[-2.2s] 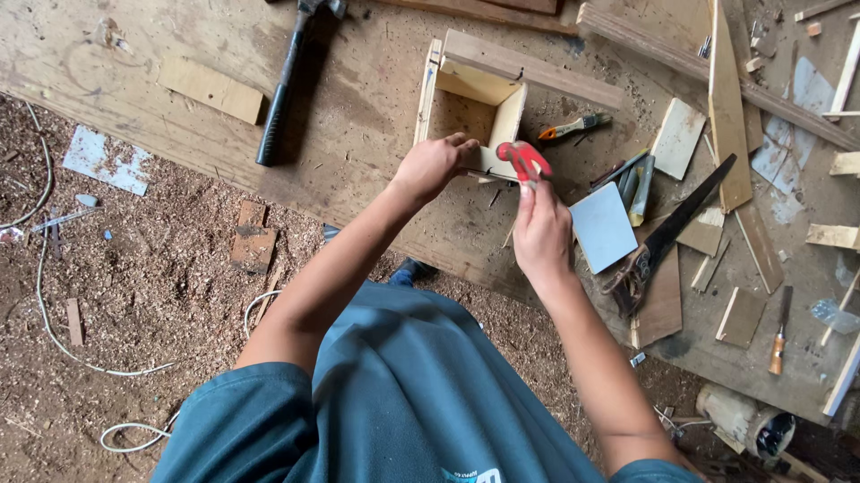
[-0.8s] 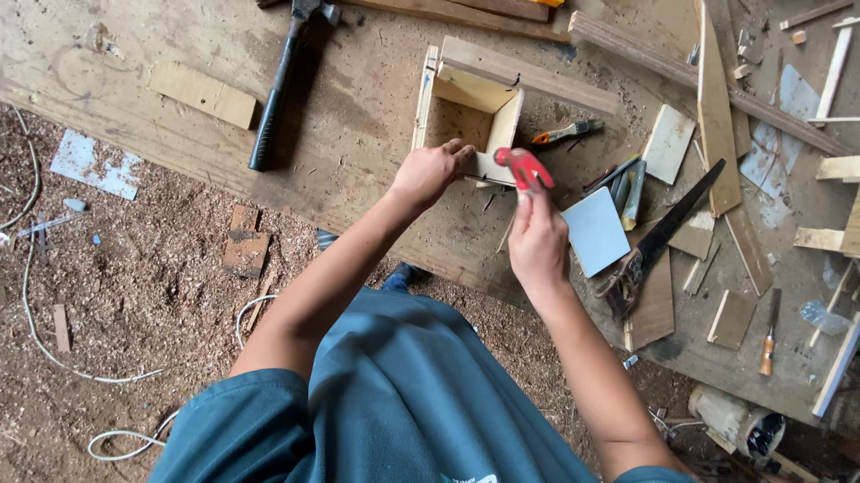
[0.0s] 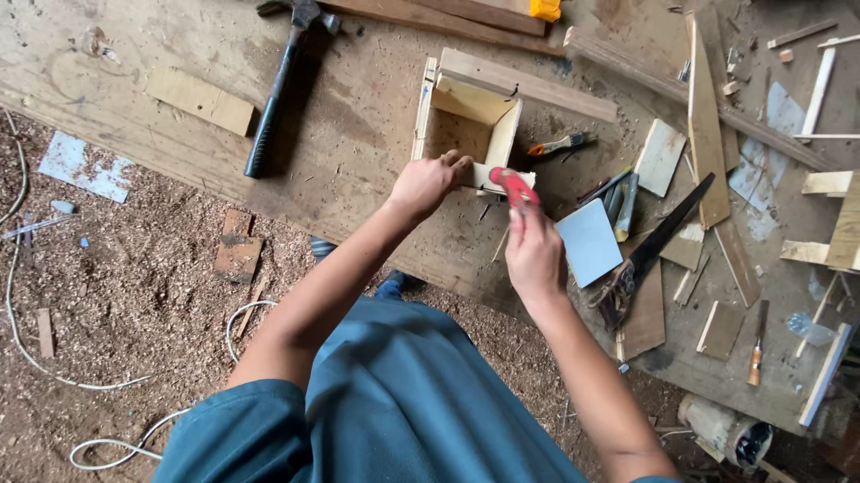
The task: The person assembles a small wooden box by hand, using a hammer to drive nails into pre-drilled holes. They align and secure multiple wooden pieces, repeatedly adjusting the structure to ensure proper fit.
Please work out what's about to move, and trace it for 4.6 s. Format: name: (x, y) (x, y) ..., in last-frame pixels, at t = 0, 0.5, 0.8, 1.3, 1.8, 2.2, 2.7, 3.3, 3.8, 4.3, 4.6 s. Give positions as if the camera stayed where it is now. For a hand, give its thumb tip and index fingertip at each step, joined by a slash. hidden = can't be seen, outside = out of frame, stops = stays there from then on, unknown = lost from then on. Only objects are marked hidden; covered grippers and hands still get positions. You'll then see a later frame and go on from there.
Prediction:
red claw hammer: (521, 201) (511, 209) (515, 204) (511, 205) (510, 204) (537, 212) (511, 203) (523, 192) (529, 195) (519, 193) (518, 208)
small wooden box assembly: (469, 123) (473, 125) (473, 119) (472, 113) (472, 112) (477, 108) (475, 113) (477, 107) (476, 112) (476, 105) (468, 102)
left hand: (449, 166)/(472, 146) (451, 172)/(473, 149) (449, 173)/(472, 148) (451, 173)/(470, 149) (450, 171)/(469, 149) (448, 175)/(462, 137) (453, 175)/(471, 133) (449, 167)/(469, 132) (442, 164)/(466, 130) (443, 168)/(461, 129) (439, 160)/(455, 122)
right hand: (518, 206)/(519, 192) (509, 209)/(515, 208) (512, 204)/(518, 202) (506, 210)/(511, 211) (505, 210)/(512, 210) (529, 211)/(531, 200) (505, 205)/(508, 203) (519, 200)/(524, 188) (522, 192)/(528, 172) (515, 194)/(515, 192) (509, 196)/(512, 199)

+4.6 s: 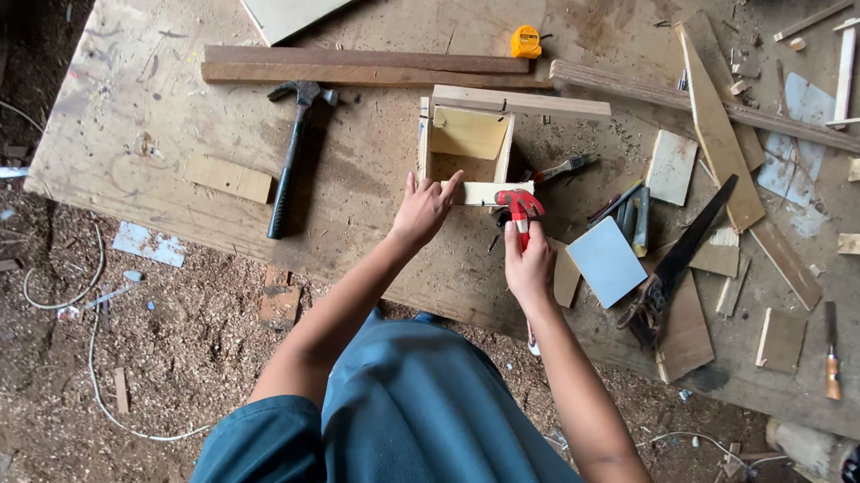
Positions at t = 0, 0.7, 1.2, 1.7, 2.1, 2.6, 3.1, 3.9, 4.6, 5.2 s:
red claw hammer: (523, 235) (568, 217) (546, 188) (512, 213) (510, 208) (501, 219) (510, 174) (482, 159) (485, 158) (497, 155)
small wooden box assembly: (466, 148) (475, 150) (470, 150) (463, 161) (455, 157) (453, 159) (459, 139) (433, 128) stops
left hand: (448, 203)/(457, 167) (430, 154)/(420, 121) (488, 151)/(504, 74) (472, 127)/(441, 73) (433, 157)/(407, 122) (470, 140)/(473, 92) (442, 112)/(425, 78) (392, 104)/(383, 84) (396, 115)/(376, 73) (385, 131)/(366, 115)
right hand: (511, 225)/(516, 228) (553, 188)/(558, 193) (519, 173)/(526, 160) (492, 189)/(500, 185) (496, 188)/(499, 187) (488, 194)/(488, 191) (476, 156)/(504, 164) (450, 141)/(477, 156) (454, 136)/(482, 151) (471, 128)/(492, 142)

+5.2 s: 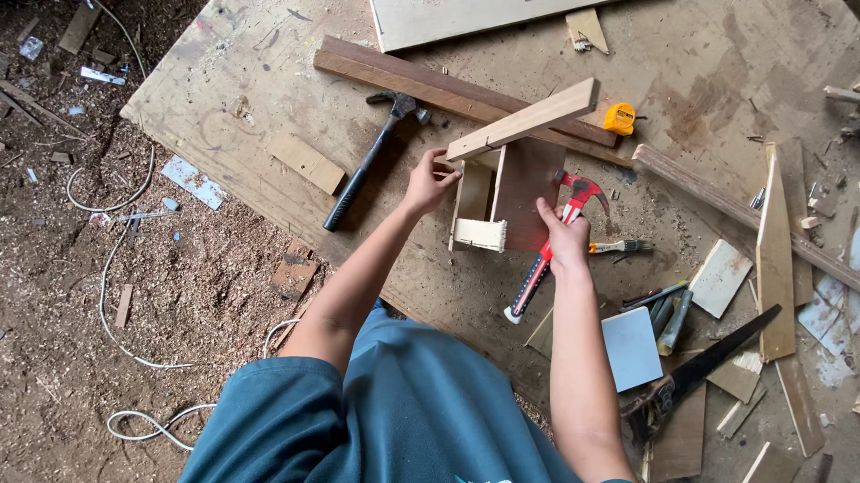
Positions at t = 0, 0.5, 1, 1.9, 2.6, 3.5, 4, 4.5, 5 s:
red claw hammer: (559, 235) (571, 240) (556, 257) (555, 287) (607, 464) stops
small wooden box assembly: (504, 188) (500, 195) (491, 203) (489, 218) (490, 232) (492, 238) (516, 237) stops
left hand: (458, 176)/(444, 155) (474, 171)/(464, 161) (480, 166)/(464, 148) (475, 182)/(476, 125) (498, 222)/(557, 180) (499, 214)/(543, 174) (492, 223)/(526, 168) (487, 219)/(518, 169) (489, 221)/(510, 172)
right hand: (542, 201)/(558, 220) (543, 214)/(541, 215) (527, 237)/(520, 232) (519, 241)/(519, 243) (515, 235)/(529, 222) (535, 235)/(537, 224) (546, 224)/(536, 220) (541, 235)/(539, 222) (543, 228)/(533, 216)

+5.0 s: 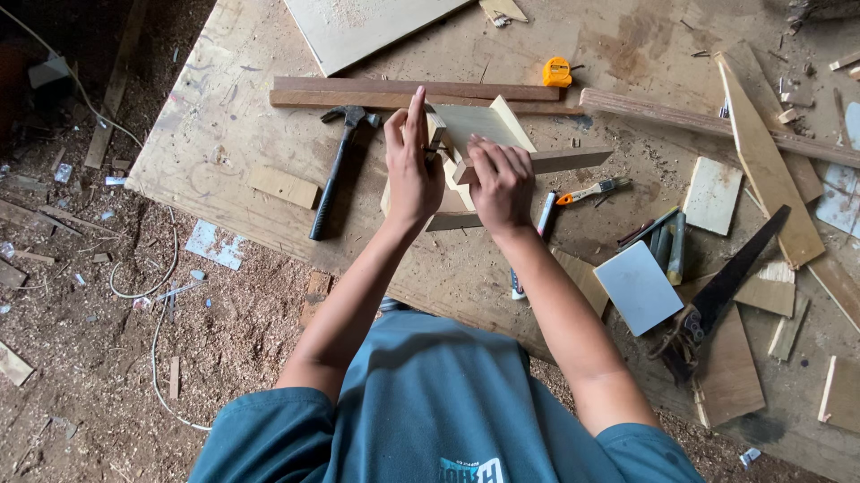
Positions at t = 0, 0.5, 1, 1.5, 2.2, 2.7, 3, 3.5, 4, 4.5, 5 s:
small wooden box assembly: (457, 161) (457, 155) (453, 179) (433, 164) (431, 158) (439, 159) (439, 155) (436, 159) (446, 153) stops
left hand: (430, 156)/(418, 89) (415, 169)/(405, 103) (428, 172)/(425, 113) (441, 134)/(466, 73) (472, 150)/(489, 76) (474, 163)/(511, 105) (478, 170)/(523, 108) (479, 172)/(500, 121) (481, 172)/(509, 121) (490, 170)/(526, 123) (486, 184)/(529, 109)
right hand: (487, 153)/(472, 142) (485, 153)/(473, 141) (480, 149)/(473, 146) (468, 152)/(482, 145) (481, 155)/(500, 154) (477, 226)/(499, 138) (470, 229)/(504, 126) (469, 226)/(507, 119) (468, 217)/(516, 118) (467, 213)/(487, 133) (469, 217)/(495, 130)

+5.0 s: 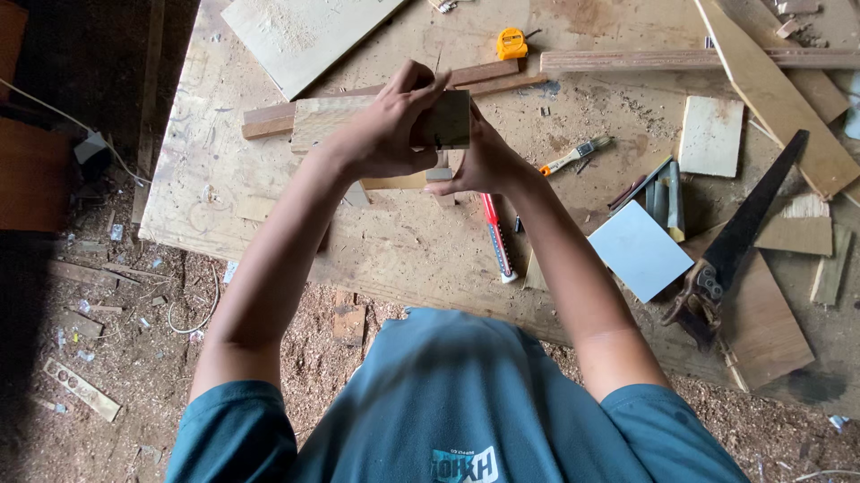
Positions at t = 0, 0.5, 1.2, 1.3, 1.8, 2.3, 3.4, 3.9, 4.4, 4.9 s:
red claw hammer: (492, 220) (492, 220) (492, 220) (492, 220) (492, 220) (492, 220) (492, 220) (492, 220) (496, 203) (506, 195)
left hand: (429, 157)/(450, 71) (440, 142)/(443, 83) (436, 147)/(446, 87) (435, 147)/(445, 87) (433, 141)/(444, 79) (436, 146)/(452, 86) (438, 138)/(447, 79) (445, 131)/(442, 72) (443, 139)/(441, 74) (432, 134)/(440, 85)
right hand: (428, 195)/(429, 102) (439, 187)/(428, 111) (444, 187)/(427, 115) (443, 186)/(428, 114) (445, 186)/(436, 106) (442, 184)/(430, 120) (442, 187)/(433, 112) (449, 181)/(455, 122) (483, 205)/(501, 191) (492, 185)/(506, 183)

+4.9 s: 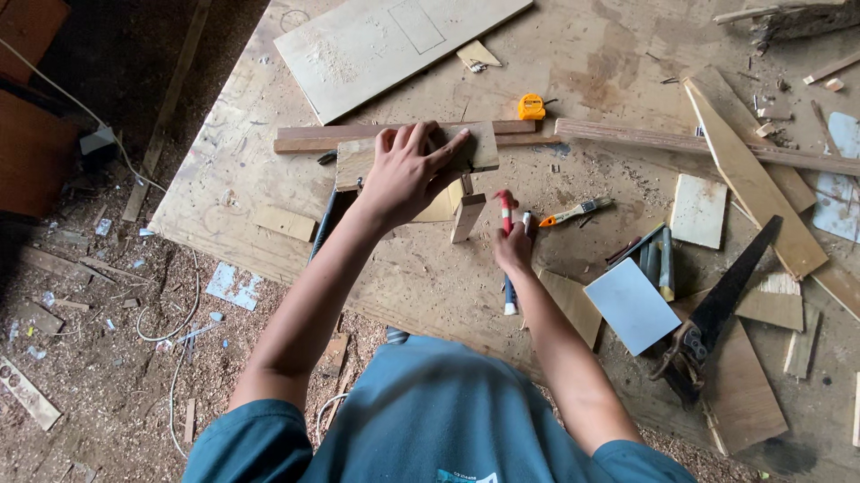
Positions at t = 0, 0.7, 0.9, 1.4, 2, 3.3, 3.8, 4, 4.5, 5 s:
red claw hammer: (508, 241) (509, 194) (506, 195) (504, 193) (504, 189) (503, 201) (550, 188) (531, 192) (544, 186) (562, 172)
left hand: (456, 173)/(470, 133) (450, 171)/(463, 127) (452, 171)/(460, 126) (448, 168)/(455, 124) (449, 165)/(457, 123) (453, 174)/(451, 126) (458, 186)/(439, 125) stops
right hand: (496, 230)/(509, 231) (468, 207)/(492, 203) (468, 206)/(491, 204) (467, 201)/(489, 205) (468, 197)/(489, 199) (477, 203)/(492, 207) (533, 176)/(549, 179) (519, 181)/(530, 170) (529, 172)/(535, 161) (543, 162)/(545, 149)

